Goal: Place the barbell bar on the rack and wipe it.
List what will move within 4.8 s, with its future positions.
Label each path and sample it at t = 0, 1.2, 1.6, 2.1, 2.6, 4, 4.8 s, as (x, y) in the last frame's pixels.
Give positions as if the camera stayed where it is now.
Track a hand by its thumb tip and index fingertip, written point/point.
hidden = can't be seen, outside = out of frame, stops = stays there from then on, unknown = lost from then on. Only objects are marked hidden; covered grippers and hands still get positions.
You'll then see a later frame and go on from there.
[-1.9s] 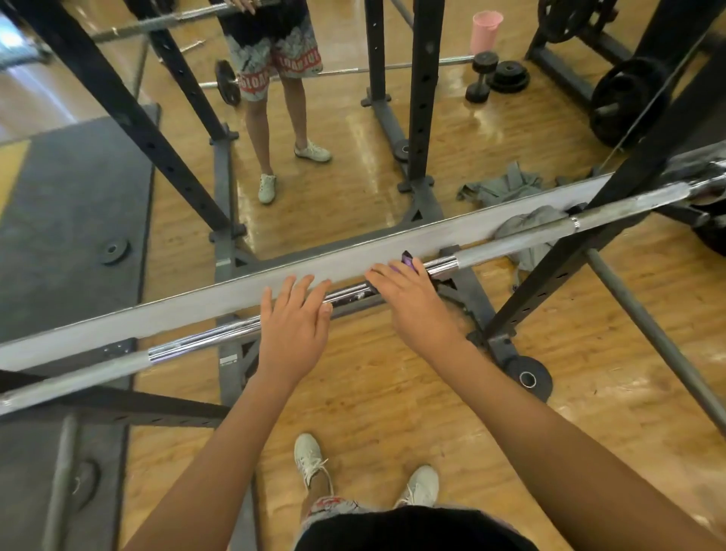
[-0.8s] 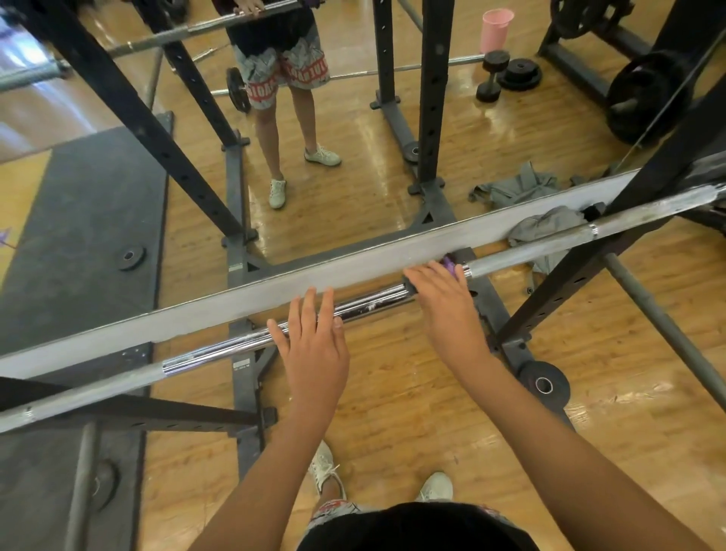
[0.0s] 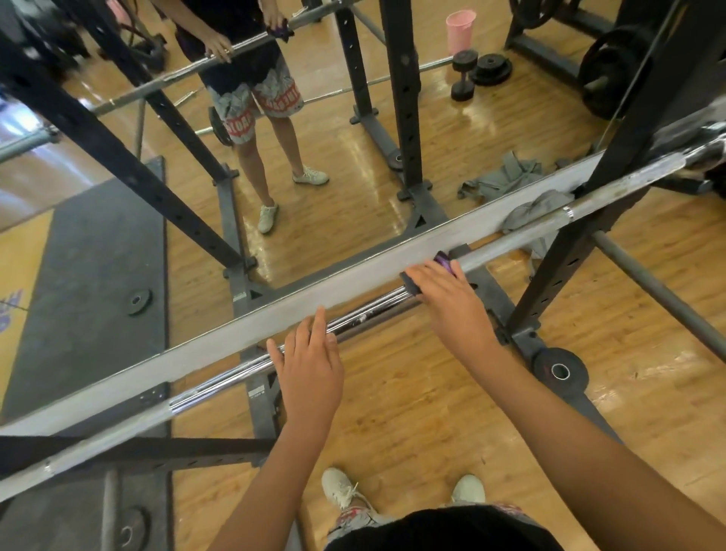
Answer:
purple and dark gray cloth: (431, 272) (379, 306) (374, 303) (414, 285) (394, 297) (364, 307) (356, 312)
left hand: (323, 334)/(317, 311) (324, 361)/(320, 319) (323, 360)/(320, 319) (321, 362)/(319, 318) (321, 361)/(318, 319) (264, 370)/(258, 343) (264, 373)/(260, 345)
right hand: (429, 299)/(411, 271) (359, 330)/(372, 300) (363, 328)/(368, 295) (394, 313)/(401, 277) (380, 322)/(380, 285) (389, 328)/(360, 303) (385, 340)/(347, 308)

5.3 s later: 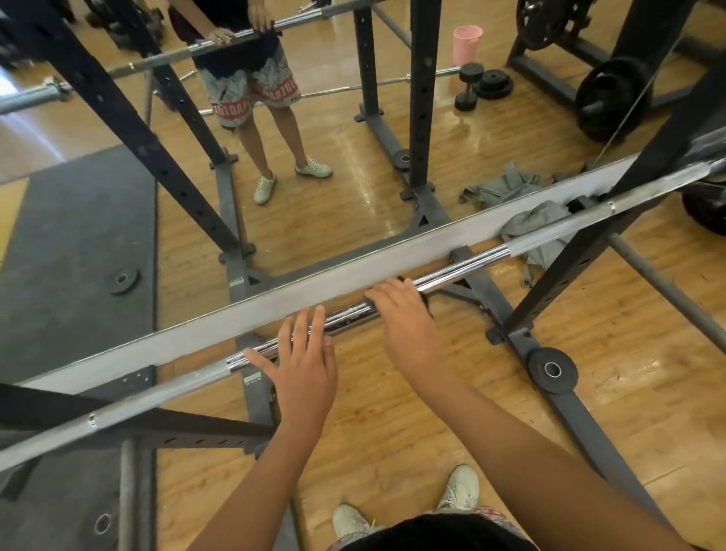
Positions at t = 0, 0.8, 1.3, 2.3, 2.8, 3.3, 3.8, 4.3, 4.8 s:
purple and dark gray cloth: (395, 294) (367, 306) (370, 303) (394, 291) (368, 305) (371, 301) (381, 297) (374, 301) (372, 302)
left hand: (321, 337)/(317, 311) (322, 339)/(317, 310) (321, 341)/(320, 312) (319, 342)/(319, 310) (321, 345)/(320, 308) (319, 345)/(317, 311) (317, 343)/(305, 310) (306, 353)/(293, 316) (311, 344)/(296, 316)
right hand: (400, 321)/(376, 295) (367, 331)/(357, 299) (368, 324)/(367, 295) (379, 306)/(386, 280) (364, 328)/(355, 300) (383, 324)/(357, 299) (393, 320)/(369, 294) (379, 324)/(356, 298) (370, 324)/(359, 294)

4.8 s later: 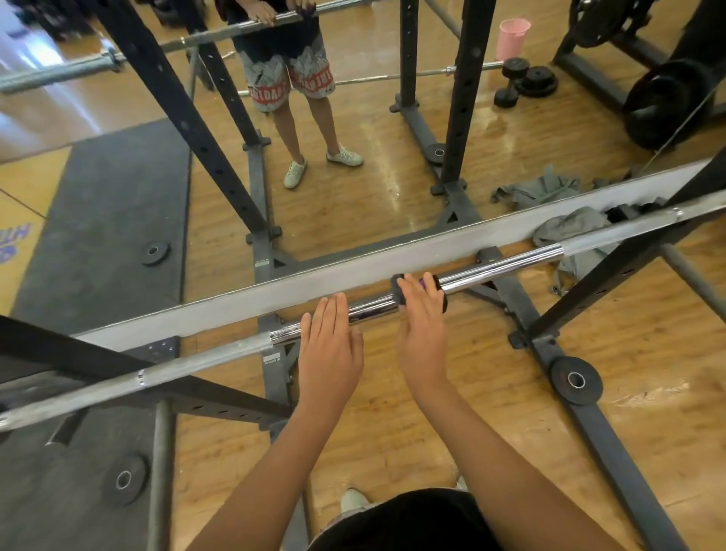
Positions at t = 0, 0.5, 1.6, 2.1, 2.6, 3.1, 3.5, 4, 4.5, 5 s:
purple and dark gray cloth: (416, 291) (366, 308) (369, 307) (371, 298) (362, 307) (434, 279) (429, 283) (431, 281) (372, 308) (419, 292)
left hand: (351, 327)/(337, 298) (262, 343)/(254, 327) stops
right hand: (412, 312)/(403, 281) (360, 330)/(352, 298) (363, 330)/(340, 310) (353, 312)/(363, 287) (344, 319)/(347, 294) (419, 285)/(432, 264) (416, 285)/(430, 267) (413, 285)/(425, 269) (350, 322)/(352, 297) (400, 304)/(399, 292)

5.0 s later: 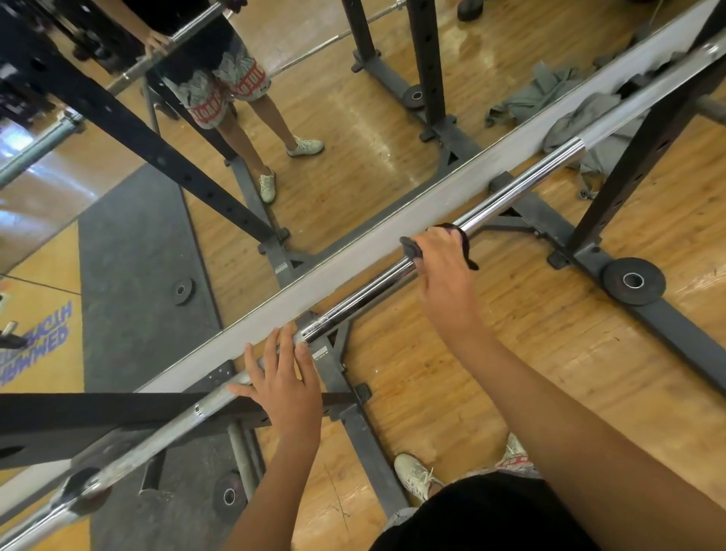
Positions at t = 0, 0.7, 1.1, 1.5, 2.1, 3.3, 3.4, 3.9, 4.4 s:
purple and dark gray cloth: (438, 242) (437, 243) (440, 237) (360, 301) (388, 275) (361, 293) (347, 303) (342, 307) (353, 298)
right hand: (421, 261)/(416, 249) (424, 269)/(416, 247) (431, 258)/(428, 234) (357, 322)/(345, 303) (393, 298)/(371, 278) (348, 320)/(340, 302) (335, 332)/(324, 313) (344, 327)/(320, 317) (356, 321)/(331, 305)

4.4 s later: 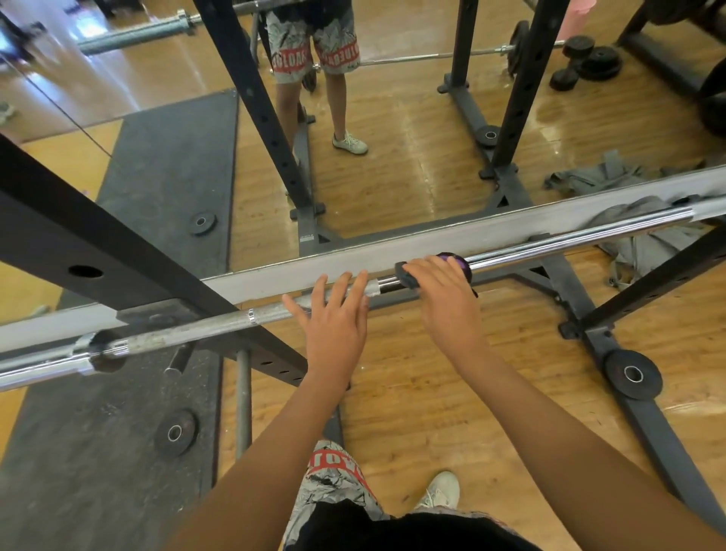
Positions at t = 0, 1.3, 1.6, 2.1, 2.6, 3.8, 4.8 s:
purple and dark gray cloth: (434, 269) (392, 281) (391, 280) (401, 279) (413, 276) (405, 273) (399, 273)
left hand: (361, 298)/(361, 274) (328, 320)/(324, 284) (329, 320)/(323, 285) (330, 319)/(323, 283) (331, 318)/(323, 283) (332, 322)/(325, 283) (213, 356)/(205, 326)
right hand: (427, 292)/(411, 268) (370, 291)/(381, 264) (373, 289)/(388, 263) (381, 292)/(401, 261) (407, 299)/(398, 250) (390, 289)/(385, 273) (388, 289)/(384, 269)

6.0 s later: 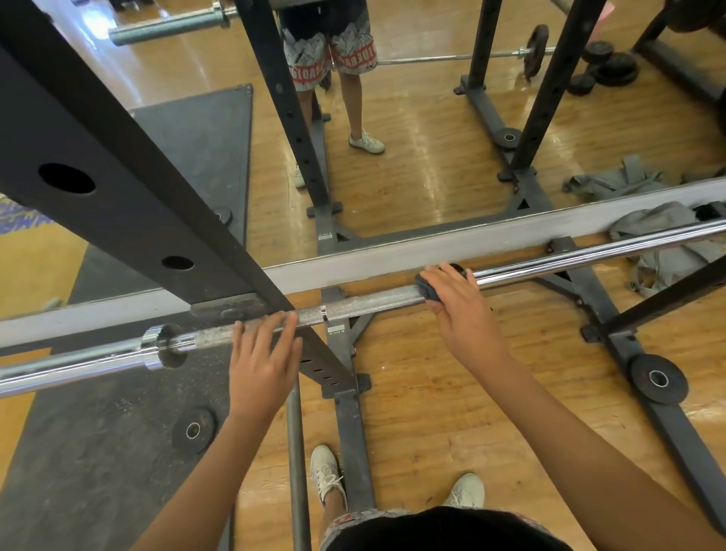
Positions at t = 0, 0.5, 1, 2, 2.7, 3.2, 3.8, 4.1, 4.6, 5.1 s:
purple and dark gray cloth: (441, 281) (439, 283) (433, 284) (452, 285) (427, 291) (449, 281) (429, 291) (440, 284) (427, 288) (410, 292)
left hand: (294, 335)/(287, 312) (306, 328)/(306, 306) (312, 323)/(307, 305) (313, 321)/(306, 305) (310, 322)/(303, 305) (312, 323)/(306, 306) stops
right hand: (436, 302)/(425, 277) (433, 304)/(423, 278) (430, 299)/(421, 275) (440, 313)/(442, 273) (420, 316)/(428, 275) (437, 305)/(441, 269) (420, 321)/(414, 280) (430, 293)/(418, 274) (414, 305)/(402, 280) (403, 304)/(397, 274)

